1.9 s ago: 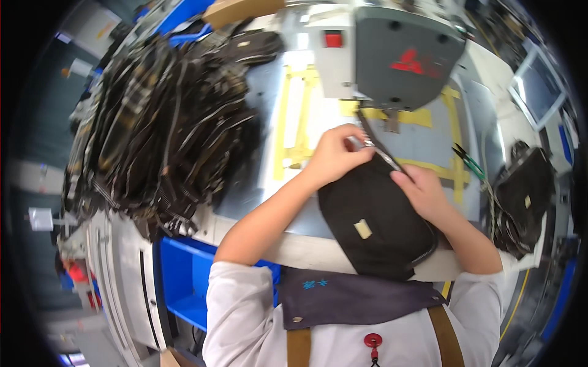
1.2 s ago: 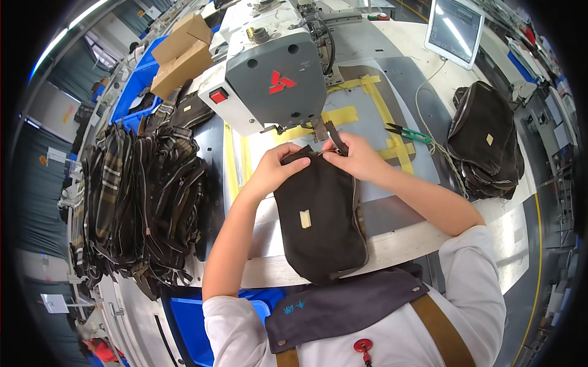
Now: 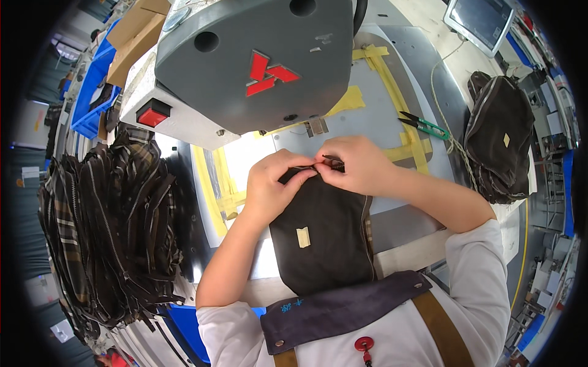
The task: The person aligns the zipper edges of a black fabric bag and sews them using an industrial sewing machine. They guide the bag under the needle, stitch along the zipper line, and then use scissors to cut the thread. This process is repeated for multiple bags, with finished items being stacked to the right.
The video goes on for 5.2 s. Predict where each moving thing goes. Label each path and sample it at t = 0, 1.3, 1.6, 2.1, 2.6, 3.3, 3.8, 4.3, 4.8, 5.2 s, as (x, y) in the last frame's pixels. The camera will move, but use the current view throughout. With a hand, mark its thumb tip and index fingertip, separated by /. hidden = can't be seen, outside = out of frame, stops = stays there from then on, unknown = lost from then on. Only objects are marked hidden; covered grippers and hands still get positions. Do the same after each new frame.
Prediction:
right hand: (319, 170)/(322, 163) (324, 172)/(323, 163) (324, 164)/(326, 160) (322, 166)/(321, 167) (324, 166)/(325, 162) (326, 156)/(324, 154) (321, 159)/(324, 159) (324, 169)/(322, 165) stops

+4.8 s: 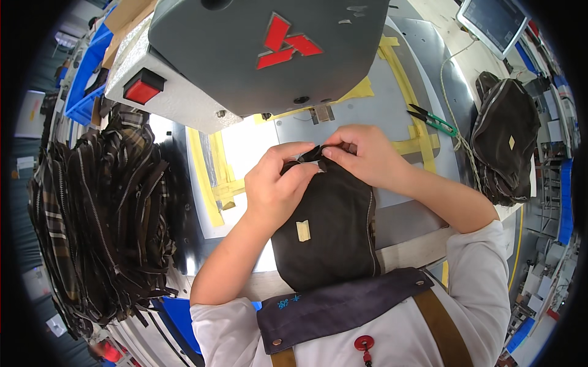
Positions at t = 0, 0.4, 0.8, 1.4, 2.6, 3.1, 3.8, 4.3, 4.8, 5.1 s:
black zippered fabric bag: (324, 225) (324, 224) (325, 224) (325, 224) (325, 223) (323, 222) (323, 220) (325, 221) (333, 209) (339, 206)
left hand: (310, 165)/(307, 164) (312, 157)/(303, 153) (315, 162)/(308, 154) (315, 160)/(309, 153) (311, 154)/(307, 148) (309, 151)/(307, 147) (311, 148)/(308, 144) (317, 148)/(311, 144) (313, 133)/(305, 129) (310, 132)/(302, 128)
right hand: (326, 155)/(327, 150) (329, 158)/(329, 151) (328, 159)/(327, 153) (331, 158)/(329, 153) (323, 153)/(327, 146) (329, 155)/(332, 148) (331, 149)/(333, 144) (327, 145)/(327, 138) (338, 128)/(339, 125) (335, 124)/(340, 118)

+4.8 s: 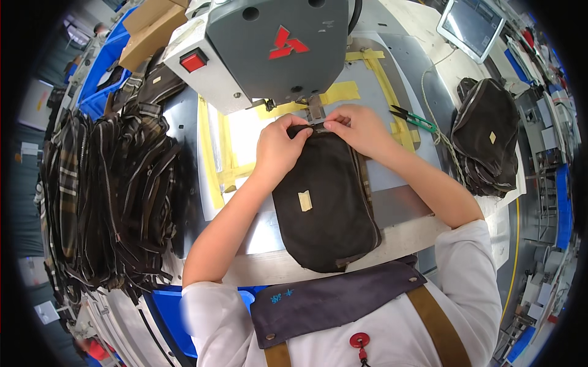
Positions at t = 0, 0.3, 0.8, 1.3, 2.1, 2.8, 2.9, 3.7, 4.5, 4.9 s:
black zippered fabric bag: (324, 199) (330, 197) (330, 180) (330, 181) (325, 179) stops
left hand: (307, 131)/(301, 128) (305, 131)/(298, 128) (304, 115)/(300, 107) (305, 115)/(302, 109) (307, 139)/(307, 120) (312, 142)/(311, 119) (312, 142)/(311, 119) (311, 143)/(311, 120) (310, 145)/(310, 120) (307, 148)/(307, 121)
right hand: (328, 126)/(330, 125) (327, 124)/(331, 119) (327, 108)/(324, 103) (330, 126)/(319, 118) (330, 117)/(326, 109) (331, 113)/(335, 109) (331, 113)/(335, 109) (332, 112)/(330, 110) (333, 127)/(322, 116) (331, 127)/(322, 116)

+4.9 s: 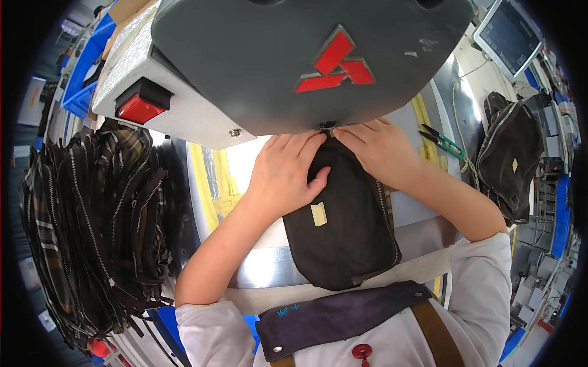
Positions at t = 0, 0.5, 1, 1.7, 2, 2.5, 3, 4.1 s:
black zippered fabric bag: (340, 212) (339, 209) (338, 203) (339, 203) (342, 212) (343, 212) (341, 210) (325, 215)
left hand: (321, 169)/(322, 138) (317, 167)/(320, 137) (316, 157)/(317, 129) (317, 160)/(318, 133) (322, 169)/(323, 140) (322, 169)/(321, 141) (320, 167)/(320, 139) (308, 144)/(294, 136)

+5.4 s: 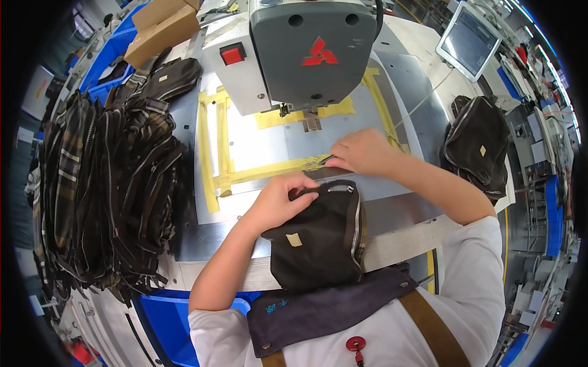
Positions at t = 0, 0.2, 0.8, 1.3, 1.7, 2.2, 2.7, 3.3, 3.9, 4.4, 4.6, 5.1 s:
black zippered fabric bag: (317, 236) (322, 232) (345, 214) (330, 194) (339, 213) (339, 209) (336, 211) stops
green thread snips: (342, 158) (359, 135) (391, 123) stops
left hand: (313, 197)/(314, 190) (308, 190)/(307, 185) (333, 208)/(321, 175) (299, 188)/(290, 175) (318, 159)/(310, 150) (325, 163)/(322, 158) (314, 152)/(316, 151) (311, 156)/(313, 152) (309, 156)/(307, 154) (318, 167)/(316, 157) (314, 159)/(308, 153) (315, 167)/(318, 162)
right hand: (332, 168)/(343, 156) (346, 144)/(351, 132) (358, 192)/(350, 183) (344, 145)/(342, 136) (330, 152)/(328, 142) (327, 148)/(324, 145) (327, 147)/(324, 144) (323, 154)/(319, 150) (331, 165)/(327, 160) (336, 162)/(333, 156) (333, 163)/(331, 158) (331, 168)/(333, 161)

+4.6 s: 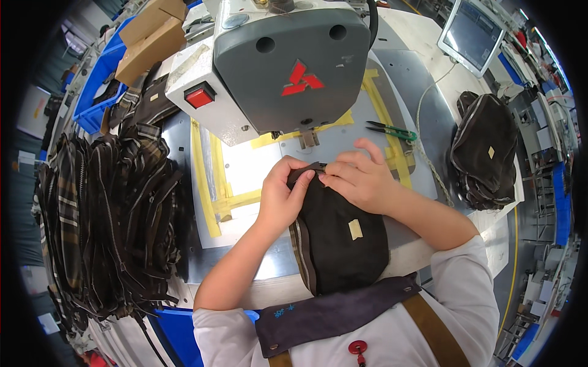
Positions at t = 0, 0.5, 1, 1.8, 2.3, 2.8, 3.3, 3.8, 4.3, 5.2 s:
left hand: (312, 177)/(306, 171) (314, 185)/(316, 181) (315, 190)/(318, 184) (318, 200)/(323, 194) (320, 209)/(325, 204) (323, 201)/(326, 194) (316, 186)/(312, 179) (317, 182)/(312, 180) (316, 178)/(312, 176) (319, 189)/(314, 180)
right hand: (332, 181)/(330, 177) (330, 188)/(332, 182) (325, 176)/(325, 173) (331, 187)/(332, 178) (333, 200)/(335, 191) (330, 188)/(332, 186) (327, 186)/(329, 181) (330, 180)/(329, 171) (333, 183)/(333, 177) (331, 199)/(333, 193)

